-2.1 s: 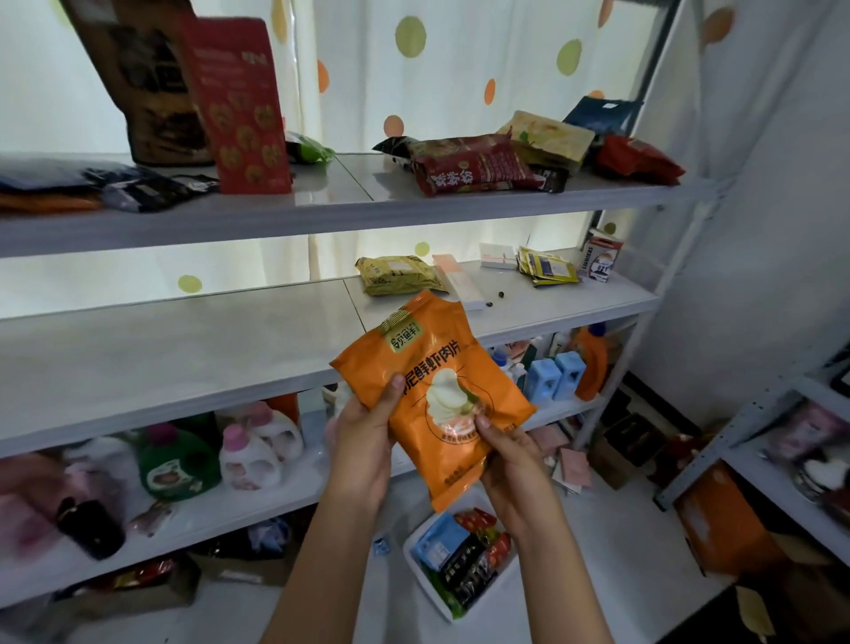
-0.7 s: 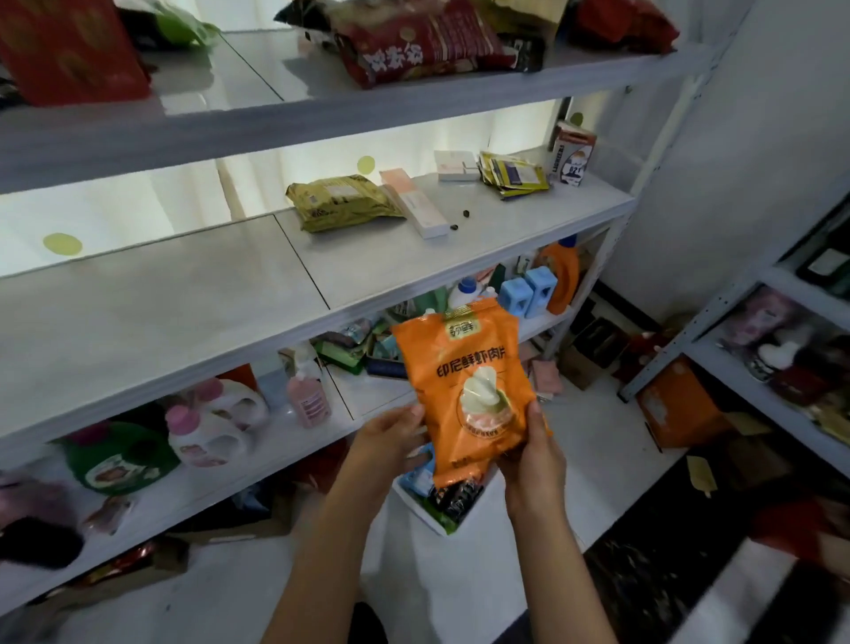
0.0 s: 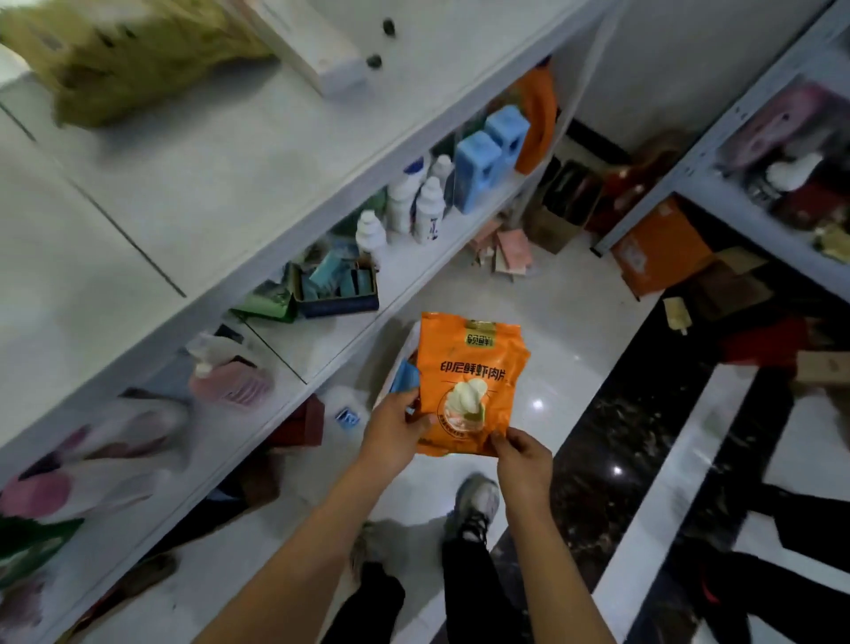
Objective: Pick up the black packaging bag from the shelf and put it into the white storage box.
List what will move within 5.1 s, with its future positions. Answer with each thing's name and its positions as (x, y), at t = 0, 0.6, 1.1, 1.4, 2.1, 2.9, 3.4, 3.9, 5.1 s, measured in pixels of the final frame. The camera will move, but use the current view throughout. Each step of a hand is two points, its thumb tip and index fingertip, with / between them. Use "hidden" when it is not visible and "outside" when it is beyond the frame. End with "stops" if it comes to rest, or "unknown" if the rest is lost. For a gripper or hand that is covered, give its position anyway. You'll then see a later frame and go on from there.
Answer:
orange shrimp chip bag: (467, 385) (448, 402) (445, 361) stops
left hand: (436, 414)/(438, 397) (440, 408)/(436, 406) (440, 374)/(436, 372) (445, 380)/(442, 370) outside unknown
right hand: (494, 431)/(486, 430) (466, 427)/(466, 429) (470, 365)/(488, 368) (478, 376)/(489, 361) outside unknown

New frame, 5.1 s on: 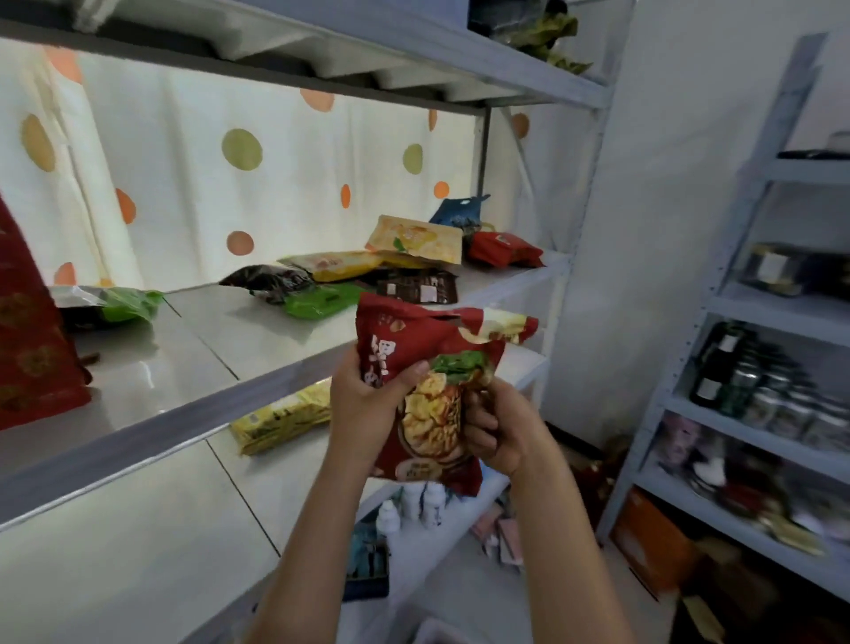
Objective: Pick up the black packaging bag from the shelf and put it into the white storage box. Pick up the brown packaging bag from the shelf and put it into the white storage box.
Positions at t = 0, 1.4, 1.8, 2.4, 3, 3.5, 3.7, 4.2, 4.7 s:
dark red noodle bag: (428, 394) (453, 505) (449, 525) (514, 582) (490, 587) outside outside outside (460, 628)
left hand: (425, 364)/(398, 340) (454, 507)/(440, 492) (451, 516)/(439, 505) (497, 609)/(486, 589) (470, 613)/(457, 593) outside outside outside (496, 530)/(498, 528)
right hand: (471, 373)/(478, 402) (481, 468)/(474, 465) (458, 514)/(472, 498) (529, 599)/(534, 584) (490, 610)/(494, 596) outside outside outside (510, 545)/(501, 524)

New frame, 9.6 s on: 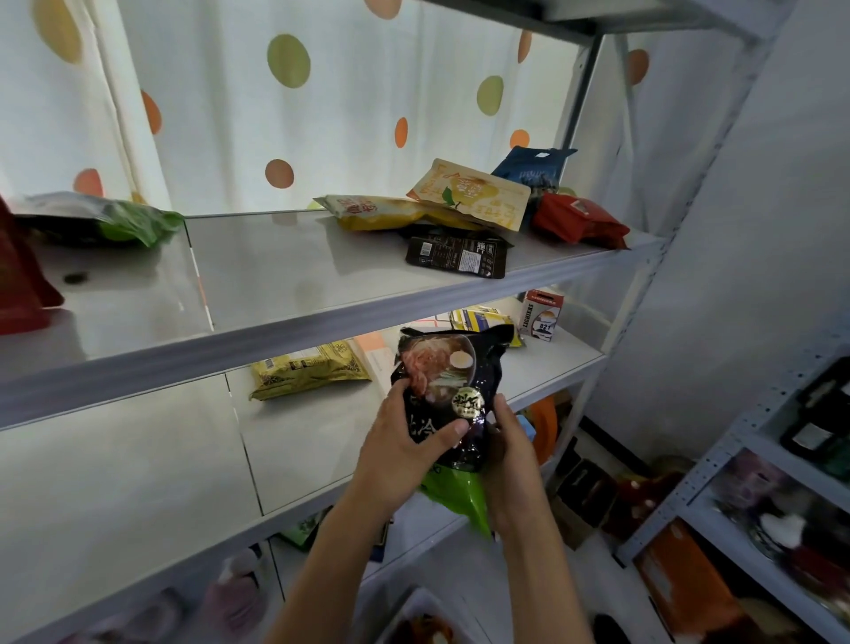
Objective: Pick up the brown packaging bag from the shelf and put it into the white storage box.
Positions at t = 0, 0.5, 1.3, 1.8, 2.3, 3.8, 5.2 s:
black and green noodle bag: (452, 418) (420, 460) (437, 451) (443, 430) (393, 262) (203, 249) (203, 249)
brown chestnut pouch: (457, 254) (457, 254) (457, 254) (457, 254) (457, 254) (457, 254) (452, 315)
left hand: (469, 418)/(415, 375) (412, 436)/(426, 433) (430, 442)/(427, 426) (436, 417)/(426, 393) (371, 261)/(338, 246) (366, 266)/(367, 251) (446, 314)/(450, 332)
right hand: (489, 394)/(458, 393) (466, 411)/(458, 411) (446, 451)/(452, 425) (452, 424)/(459, 405) (410, 235)/(408, 247) (410, 263)/(423, 235) (490, 355)/(478, 356)

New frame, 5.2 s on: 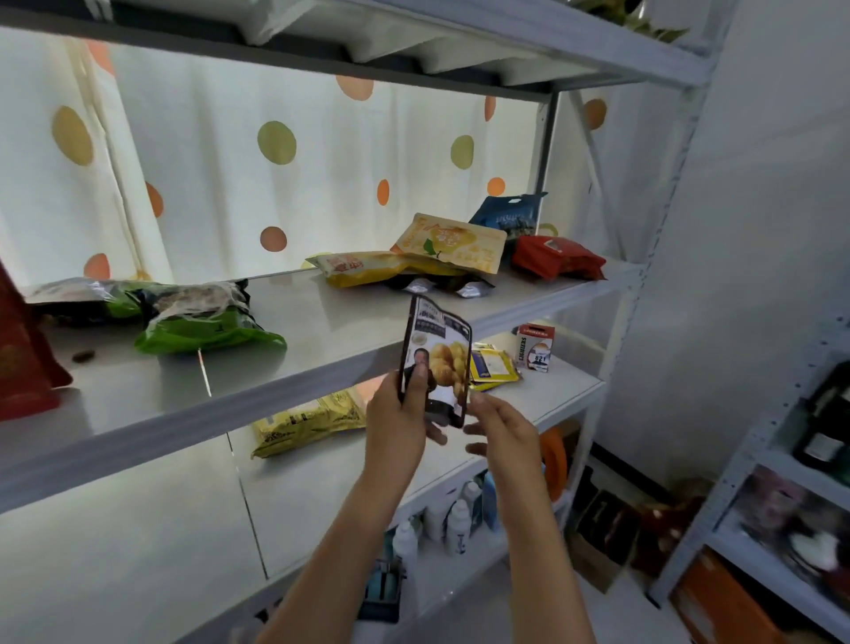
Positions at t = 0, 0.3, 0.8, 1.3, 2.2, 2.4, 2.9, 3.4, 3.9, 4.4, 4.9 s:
brown chestnut pouch: (437, 361) (473, 419) (494, 439) (495, 462) (490, 528) (460, 556) outside outside outside outside outside
left hand: (428, 362)/(434, 378) (488, 458)/(490, 451) (507, 490)/(503, 483) (501, 472)/(501, 475) (486, 524)/(494, 527) (464, 563)/(473, 554) outside outside outside outside (548, 596)/(565, 580)
right hand: (475, 397)/(464, 399) (496, 457)/(494, 448) (516, 486)/(507, 480) (515, 502)/(512, 503) (505, 537)/(501, 542) (483, 575)/(477, 580) outside outside outside outside (587, 627)/(580, 601)

